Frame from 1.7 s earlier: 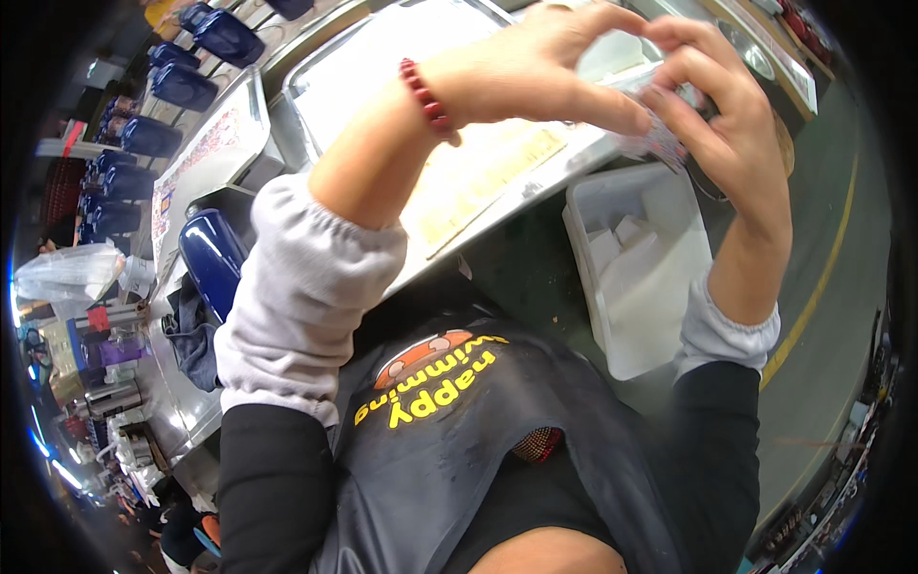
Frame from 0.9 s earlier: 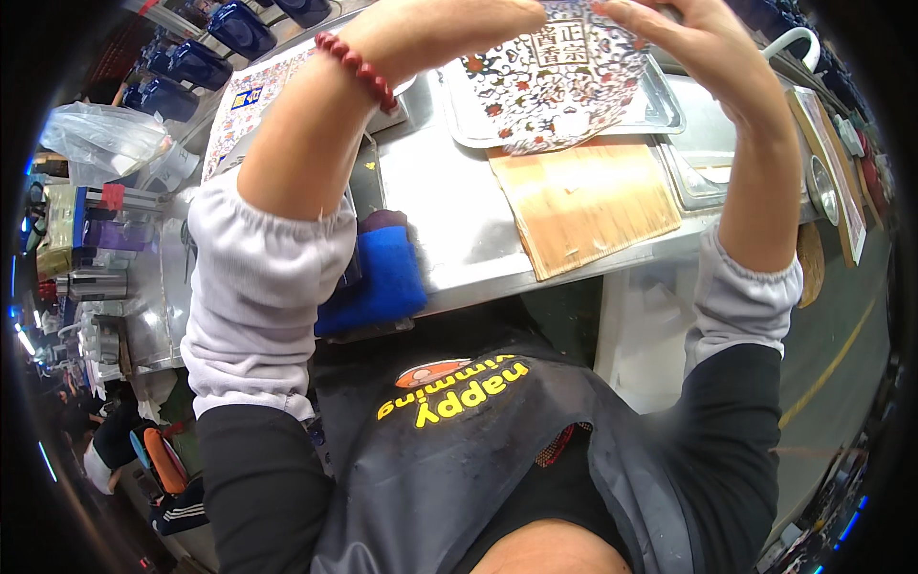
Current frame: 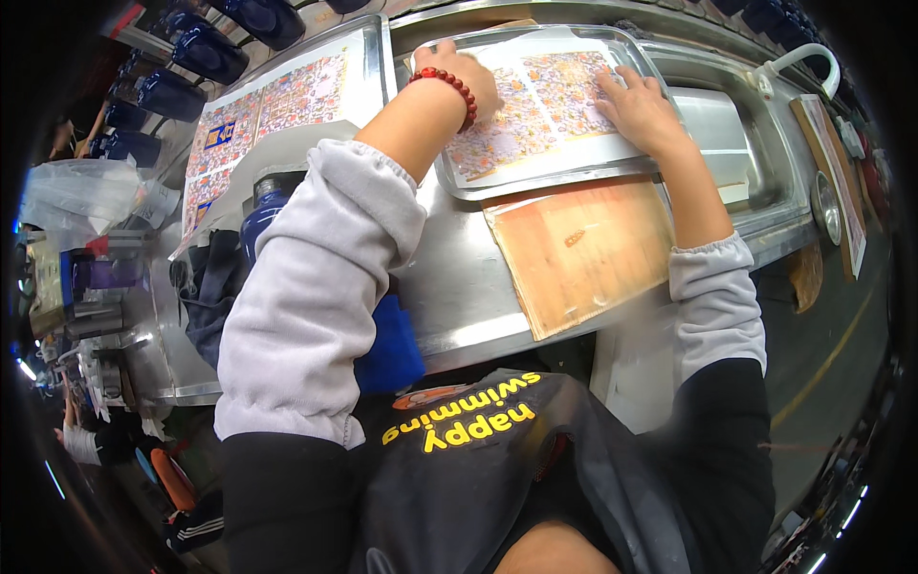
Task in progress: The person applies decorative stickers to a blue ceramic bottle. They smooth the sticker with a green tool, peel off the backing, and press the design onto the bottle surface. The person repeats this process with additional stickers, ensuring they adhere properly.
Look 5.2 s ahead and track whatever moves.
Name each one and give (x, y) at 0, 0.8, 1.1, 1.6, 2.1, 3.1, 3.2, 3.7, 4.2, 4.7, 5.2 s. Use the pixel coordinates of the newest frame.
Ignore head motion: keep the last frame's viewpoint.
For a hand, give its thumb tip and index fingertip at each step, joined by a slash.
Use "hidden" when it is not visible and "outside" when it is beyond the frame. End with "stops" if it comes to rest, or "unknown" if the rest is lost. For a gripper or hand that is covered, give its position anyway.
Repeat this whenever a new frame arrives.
green scraper: hidden hidden hidden (588, 182) (420, 292) (457, 294) stops
stack of large decal sheets: (709, 141) (709, 141) (709, 141) (709, 141) (705, 147) (706, 143) (706, 143) (704, 140) (714, 134) (729, 124) (752, 137)
left hand: (492, 99)/(470, 85) (504, 137)/(485, 108) (432, 211)/(435, 138) (420, 292)/(399, 214) (388, 313)/(393, 269) (213, 272)/(219, 237) (212, 271)/(220, 236) (214, 269)/(223, 235) (217, 295)/(222, 254) (221, 317)/(223, 285) (237, 329)/(232, 290)
right hand: (600, 101)/(598, 77) (691, 122)/(682, 94) (758, 162)/(752, 143) (632, 127)/(592, 79) (737, 143)/(732, 144) (726, 168)/(723, 166) (726, 166)/(723, 167) (721, 160)/(721, 164) (738, 147)/(739, 148) (760, 133)/(760, 135) (789, 135)/(790, 136)

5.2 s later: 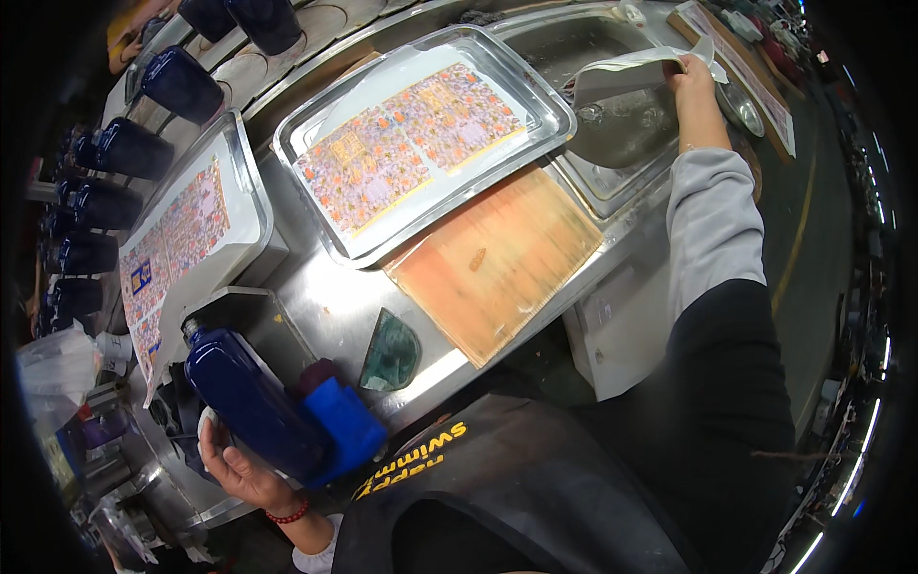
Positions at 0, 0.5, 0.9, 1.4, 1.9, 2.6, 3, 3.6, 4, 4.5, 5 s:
stack of large decal sheets: (638, 69) (659, 56) (654, 34) (512, 13) (400, 130) (452, 187) (472, 195) (470, 205) (468, 209) (470, 213) (465, 220)
left hand: (223, 453)/(205, 419) (238, 450)/(223, 411) (239, 449)/(223, 408) (125, 397)/(110, 341) (389, 133)/(365, 78) (521, 181)/(473, 111) (474, 141)/(466, 124) (462, 131)/(458, 135) (473, 135)/(467, 139) (477, 139)/(478, 133) (493, 162)/(486, 150)
right hand: (677, 51)/(678, 51) (706, 41)/(705, 34) (726, 20)/(726, 15) outside (486, 53)/(474, 43) (539, 118)/(498, 104) (517, 152)/(499, 140) (516, 167)/(511, 148) stops

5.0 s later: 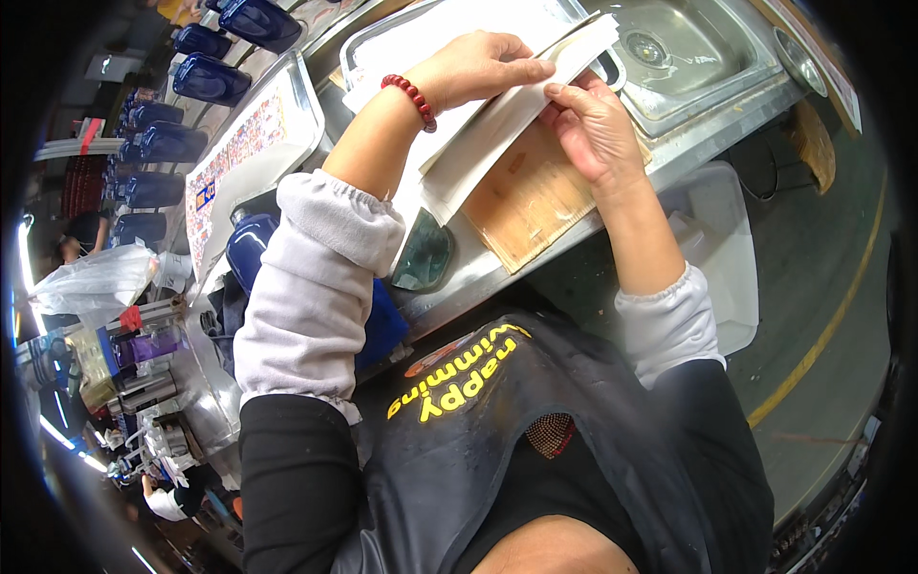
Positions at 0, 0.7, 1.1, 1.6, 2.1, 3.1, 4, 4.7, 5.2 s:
stack of large decal sheets: (495, 115) (496, 101) (461, 67) (490, 84) (487, 79) (465, 73) (486, 79) (493, 92) (472, 76)
floral decal with blue label: hidden hidden outside (381, 1) (376, 15) (347, 12) (370, 26) (370, 29) (360, 33)
left hand: (529, 73)/(527, 68) (469, 27)/(472, 14) outside outside outside outside outside (351, 3)/outside unknown
right hand: (554, 86)/(550, 61) (568, 108)/(559, 85) (598, 98)/(585, 75) (620, 180)/(603, 152) (611, 194)/(598, 183) (604, 114)/(597, 95) (629, 164)/(620, 136) (637, 176)/(624, 145) (639, 155)/(631, 116)

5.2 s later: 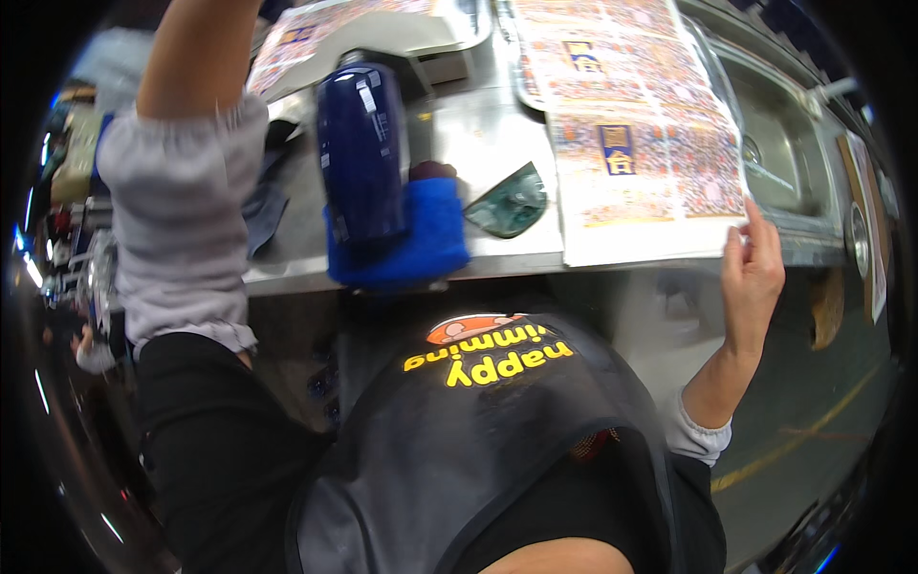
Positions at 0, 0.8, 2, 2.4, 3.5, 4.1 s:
green scraper: (509, 202) (491, 179) hidden hidden hidden hidden
blue ceramic bottle: (363, 151) (401, 137) (408, 142) (402, 169) (382, 190) (381, 189)
right hand: (727, 231)/(737, 200) (520, 211)/(490, 176) (755, 116)/(754, 110) (760, 170)/(760, 165) outside outside

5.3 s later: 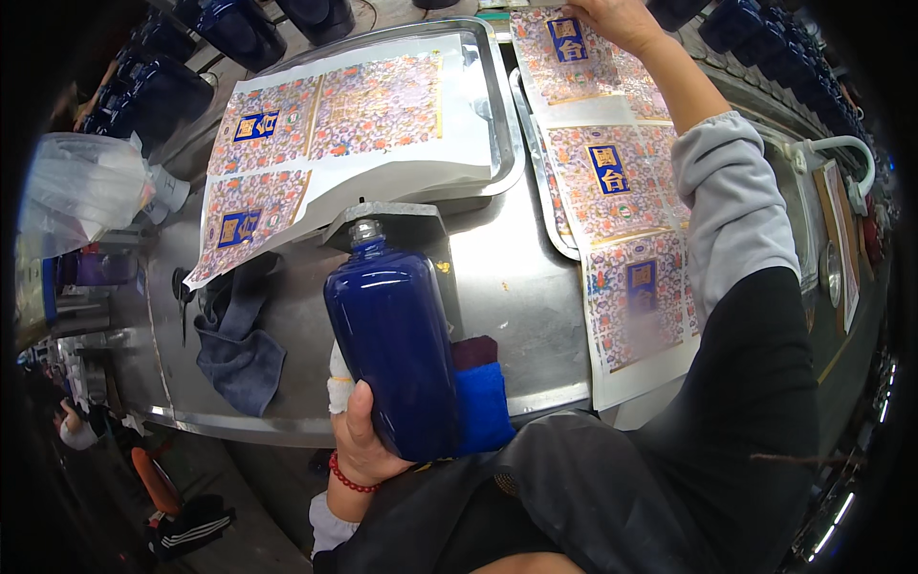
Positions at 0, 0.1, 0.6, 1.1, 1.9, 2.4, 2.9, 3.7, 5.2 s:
blue ceramic bottle: (393, 349) (392, 349) (394, 350) (394, 347) (388, 385) (401, 358) (401, 350) stops
floral decal with blue label: (568, 40) (567, 36) (564, 11) (732, 57) (754, 168) (755, 200) (793, 150) (458, 573) (390, 361)
left hand: (435, 424)/(365, 387) (434, 421)/(368, 387) (435, 419)/(362, 380) (450, 432)/(339, 356) (416, 482)/(306, 348) (405, 454)/(329, 339) (415, 420)/(391, 390) (370, 527)/(267, 364) (317, 327)/(280, 268)
right hand: (575, 15)/(578, 10) (574, 11)/(577, 5) outside (768, 56)/(769, 63) (738, 201)/(745, 207) (768, 177)/(775, 178) (806, 120)/(814, 127) (617, 424)/(712, 429) (485, 233)/(474, 199)

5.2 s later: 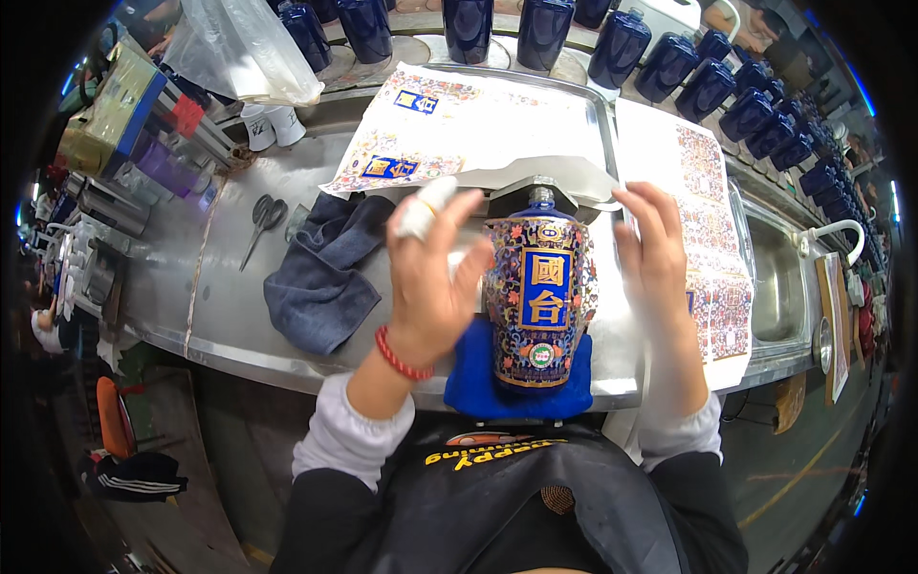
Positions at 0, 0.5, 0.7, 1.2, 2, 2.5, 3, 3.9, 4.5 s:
left hand: (495, 245)/(470, 195) (541, 363)/(515, 246) (528, 351)/(499, 238) (532, 358)/(503, 235) unknown
right hand: (616, 223)/(619, 197) (558, 332)/(574, 252) (568, 325)/(582, 240) (565, 329)/(574, 243) (556, 364)/(573, 247) (556, 357)/(579, 227) (558, 356)/(579, 227) (563, 371)/(584, 248) (552, 374)/(576, 244)

